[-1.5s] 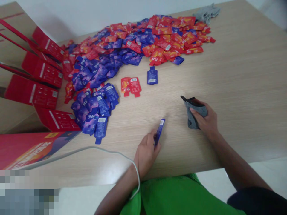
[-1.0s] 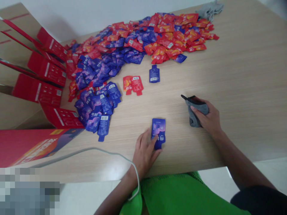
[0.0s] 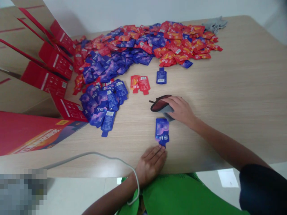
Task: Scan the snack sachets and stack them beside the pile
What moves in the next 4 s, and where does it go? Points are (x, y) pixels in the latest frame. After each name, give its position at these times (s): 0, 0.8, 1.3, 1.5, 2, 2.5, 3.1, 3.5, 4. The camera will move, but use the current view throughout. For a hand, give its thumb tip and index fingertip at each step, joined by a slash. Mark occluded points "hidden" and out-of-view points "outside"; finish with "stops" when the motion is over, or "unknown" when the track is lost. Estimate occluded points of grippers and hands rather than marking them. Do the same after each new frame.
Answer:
sunglasses wrapped in grey cloth: (164, 105) (157, 132) (157, 103) (155, 131) (157, 106) (156, 122) (190, 108) (192, 108) (191, 110)
blue-purple snack sachet: (162, 130) (162, 130) (161, 130) (161, 130) (161, 130) (161, 133) (162, 131) (163, 127) (132, 106)
left hand: (164, 160)/(169, 154) (161, 159)/(167, 155) (162, 159)/(167, 153) (161, 158)/(167, 154) (162, 158)/(167, 153) (162, 157)/(167, 152) (172, 145)/(162, 127) (168, 136)/(162, 120) (128, 109)/(123, 103)
right hand: (165, 112)/(161, 102) (161, 133)/(154, 125) (160, 109)/(155, 100) (159, 132)/(153, 124) (159, 111)/(154, 103) (158, 126)/(151, 119) (186, 107)/(187, 98) (189, 106)/(190, 99) (188, 108)/(189, 101)

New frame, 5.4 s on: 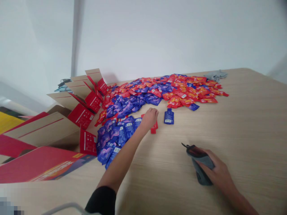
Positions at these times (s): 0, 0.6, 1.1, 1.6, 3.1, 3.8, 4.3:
sunglasses wrapped in grey cloth: (200, 162) (197, 160) (196, 160) (204, 156) (173, 211) (170, 204) (170, 186)
blue-purple snack sachet: (155, 100) (156, 99) (156, 99) (169, 122) (177, 192) (174, 190) (174, 205)
left hand: (157, 112)/(156, 112) (159, 103)/(157, 100) (161, 104)/(159, 101) (166, 121)/(166, 121) outside outside outside
right hand: (198, 159)/(196, 150) (194, 158)/(191, 148) (193, 157)/(190, 148) (200, 153)/(200, 144) outside/(166, 201) outside/(166, 200) (174, 192)/(166, 178)

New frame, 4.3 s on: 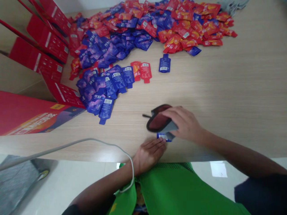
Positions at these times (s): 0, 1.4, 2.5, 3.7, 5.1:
sunglasses wrapped in grey cloth: (162, 120) (158, 135) (158, 112) (206, 114) (159, 108)
blue-purple snack sachet: (163, 132) (163, 124) (164, 129) (162, 129) (163, 121)
left hand: (162, 151)/(166, 149) (161, 150)/(165, 149) (162, 151)/(167, 147) (169, 116)/(171, 111) (166, 148)/(169, 141)
right hand: (166, 124)/(159, 115) (164, 136)/(156, 129) (159, 115)/(156, 107) (204, 112)/(209, 104) (161, 111)/(156, 104)

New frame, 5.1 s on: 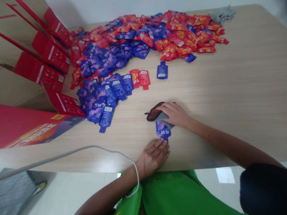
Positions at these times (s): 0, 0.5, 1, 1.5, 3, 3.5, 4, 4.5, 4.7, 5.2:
sunglasses wrapped in grey cloth: (159, 113) (158, 132) (162, 116) (158, 102) (156, 118) (181, 91) (194, 103) (193, 105) stops
blue-purple snack sachet: (163, 127) (163, 123) (163, 128) (163, 126) (161, 130) (162, 123) (164, 123) (143, 108) (115, 88) (110, 87)
left hand: (168, 155)/(170, 148) (165, 154)/(169, 149) (166, 154)/(170, 148) (166, 154)/(170, 148) (166, 152)/(170, 147) (170, 144)/(169, 136) (172, 132)/(164, 118) (137, 110)/(133, 103) (113, 90)/(108, 85) (112, 90)/(111, 84)
right hand: (161, 117)/(156, 110) (161, 135)/(155, 129) (165, 121)/(158, 112) (160, 105)/(155, 98) (157, 122)/(152, 114) (177, 91)/(179, 81) (191, 101)/(194, 93) (190, 102)/(192, 95) (190, 103)/(191, 96) (189, 104)/(189, 97)

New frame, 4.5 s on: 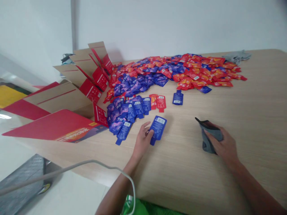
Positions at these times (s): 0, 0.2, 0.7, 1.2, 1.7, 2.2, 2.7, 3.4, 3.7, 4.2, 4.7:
sunglasses wrapped in grey cloth: (210, 135) (210, 136) (209, 136) (209, 137) (209, 137) (203, 135) (202, 135) (212, 134) (212, 133) (212, 133) (171, 158)
blue-purple snack sachet: (158, 128) (137, 107) (133, 105) (136, 105) stops
blue-purple snack sachet: (161, 80) (161, 80) (161, 80) (161, 80) (161, 80) (162, 79) (162, 79) (178, 148) (175, 162) (175, 164) (174, 171)
left hand: (153, 129)/(150, 122) (136, 109)/(133, 105) (135, 108)/(135, 103) (140, 109)/(138, 106) (153, 97)/(153, 95) (167, 84)/(165, 80) (169, 81)/(166, 79) (178, 151)/(179, 138) (173, 171)/(170, 149) (171, 197)/(176, 187) (172, 196)/(176, 188)
right hand: (206, 131)/(209, 124) (206, 132)/(207, 125) (205, 133)/(206, 126) (205, 133)/(205, 126) (204, 133)/(204, 126) (200, 132)/(199, 125) (200, 132)/(199, 125) (208, 129)/(210, 123) (208, 129)/(211, 122) (208, 132)/(211, 123) (172, 166)/(166, 155)

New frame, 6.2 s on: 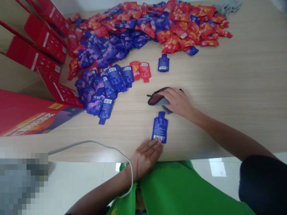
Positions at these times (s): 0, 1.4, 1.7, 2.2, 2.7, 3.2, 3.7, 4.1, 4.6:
sunglasses wrapped in grey cloth: (161, 99) (155, 111) (158, 111) (155, 113) (190, 95) (193, 103) (195, 103) (184, 106) (165, 99)
blue-purple snack sachet: (160, 130) (160, 130) (160, 130) (160, 131) (162, 130) (160, 129) (165, 120) (164, 119) (162, 120)
left hand: (161, 153)/(164, 148) (159, 153)/(164, 148) (160, 152)/(164, 148) (159, 153)/(165, 148) (166, 124)/(161, 115) (167, 120)/(165, 117) (160, 136)/(165, 134) (161, 147)/(166, 141) (160, 147)/(165, 142)
right hand: (164, 102)/(159, 94) (157, 114)/(152, 106) (160, 116)/(156, 103) (156, 117)/(152, 109) (187, 94)/(191, 84) (191, 101)/(194, 92) (190, 101)/(194, 92) (182, 110)/(183, 98) (167, 104)/(164, 95)

